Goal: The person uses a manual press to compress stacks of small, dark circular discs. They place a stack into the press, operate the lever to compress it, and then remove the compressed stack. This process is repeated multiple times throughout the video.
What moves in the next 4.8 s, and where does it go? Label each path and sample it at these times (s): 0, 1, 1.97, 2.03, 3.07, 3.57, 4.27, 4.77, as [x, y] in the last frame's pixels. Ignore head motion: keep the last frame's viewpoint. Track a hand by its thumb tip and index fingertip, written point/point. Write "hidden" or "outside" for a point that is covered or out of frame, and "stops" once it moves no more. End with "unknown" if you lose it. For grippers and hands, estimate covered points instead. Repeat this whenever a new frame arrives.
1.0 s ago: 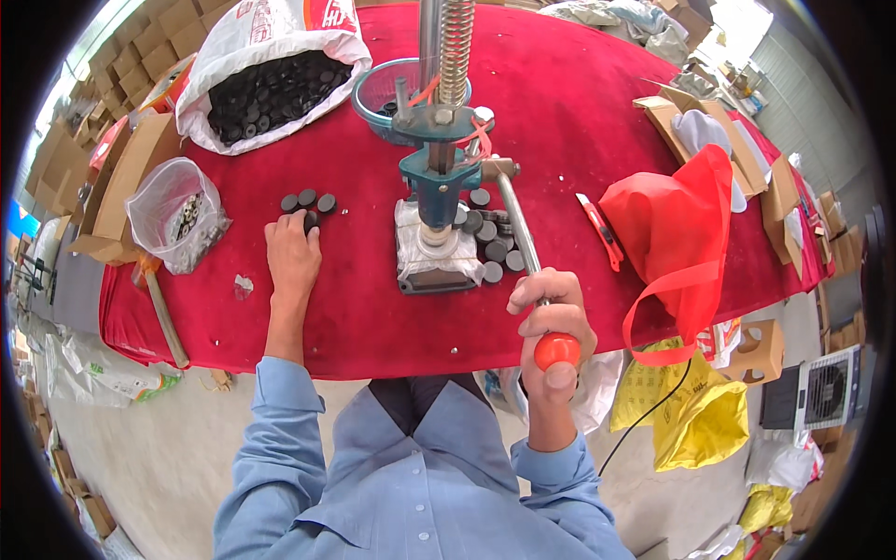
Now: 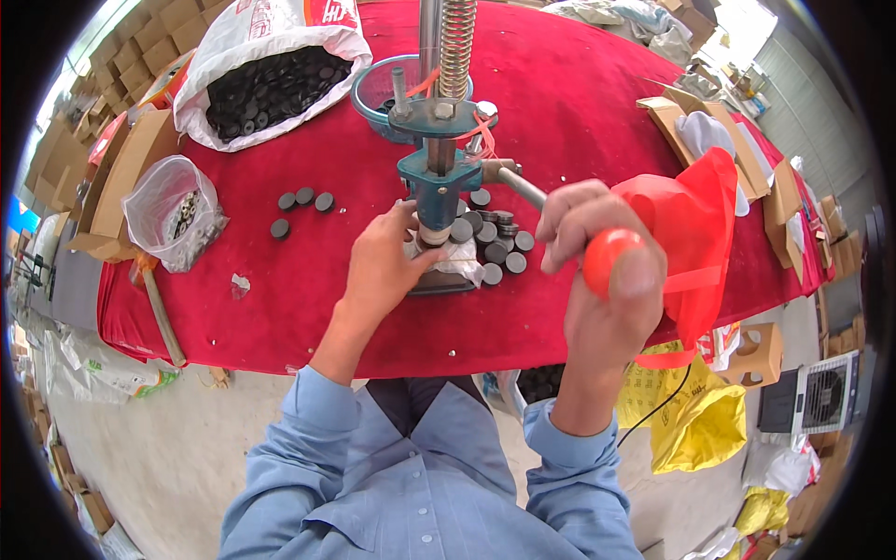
press lever with red ball knob: [613, 262] [616, 205] [555, 357] [561, 354] [577, 347] [558, 356] [600, 287] [615, 250]
small dark disc stack: [325, 202] [404, 244] hidden hidden hidden hidden hidden hidden
small dark disc stack: [305, 196] [305, 196] [305, 196] [305, 196] [305, 196] [313, 201] [403, 240] [411, 251]
left hand: [439, 250]/[419, 212] [416, 255]/[394, 210] [289, 234]/[279, 217] [295, 238]/[285, 219] [370, 219]/[357, 193] [318, 206]/[311, 183] [410, 250]/[399, 218] [437, 250]/[410, 203]
right hand: [627, 261]/[555, 245] [641, 179]/[559, 204] [560, 387]/[521, 327] [565, 382]/[524, 323] [578, 368]/[533, 317] [561, 384]/[524, 327] [603, 290]/[549, 266] [620, 250]/[557, 245]

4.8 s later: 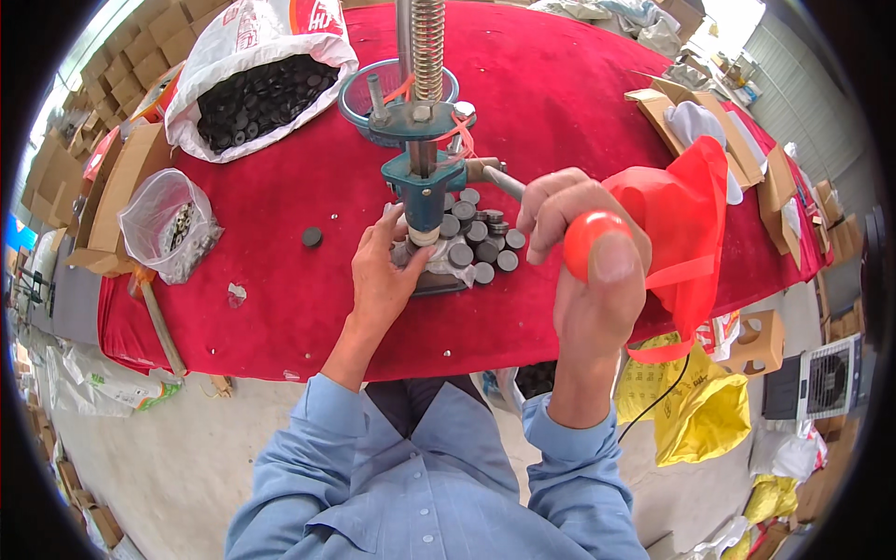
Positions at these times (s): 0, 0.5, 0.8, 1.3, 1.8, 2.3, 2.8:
press lever with red ball knob: [595, 244] [545, 356] [569, 321] [596, 222] [548, 354] [545, 353] [517, 5]
small dark disc stack: [311, 237] [312, 248] [354, 245] [408, 249] [413, 265] [418, 281] [423, 297]
left hand: [428, 252]/[399, 206] [322, 246]/[315, 223] [367, 252]/[348, 221] [435, 250]/[404, 204] [401, 259]/[380, 217] [425, 252]/[404, 210] [415, 302]/[409, 276]
right hand: [598, 243]/[538, 241] [546, 387]/[507, 328] [572, 340]/[525, 295] [600, 212]/[539, 219] [549, 379]/[511, 328] [545, 380]/[510, 324] [502, 92]/[500, 52]

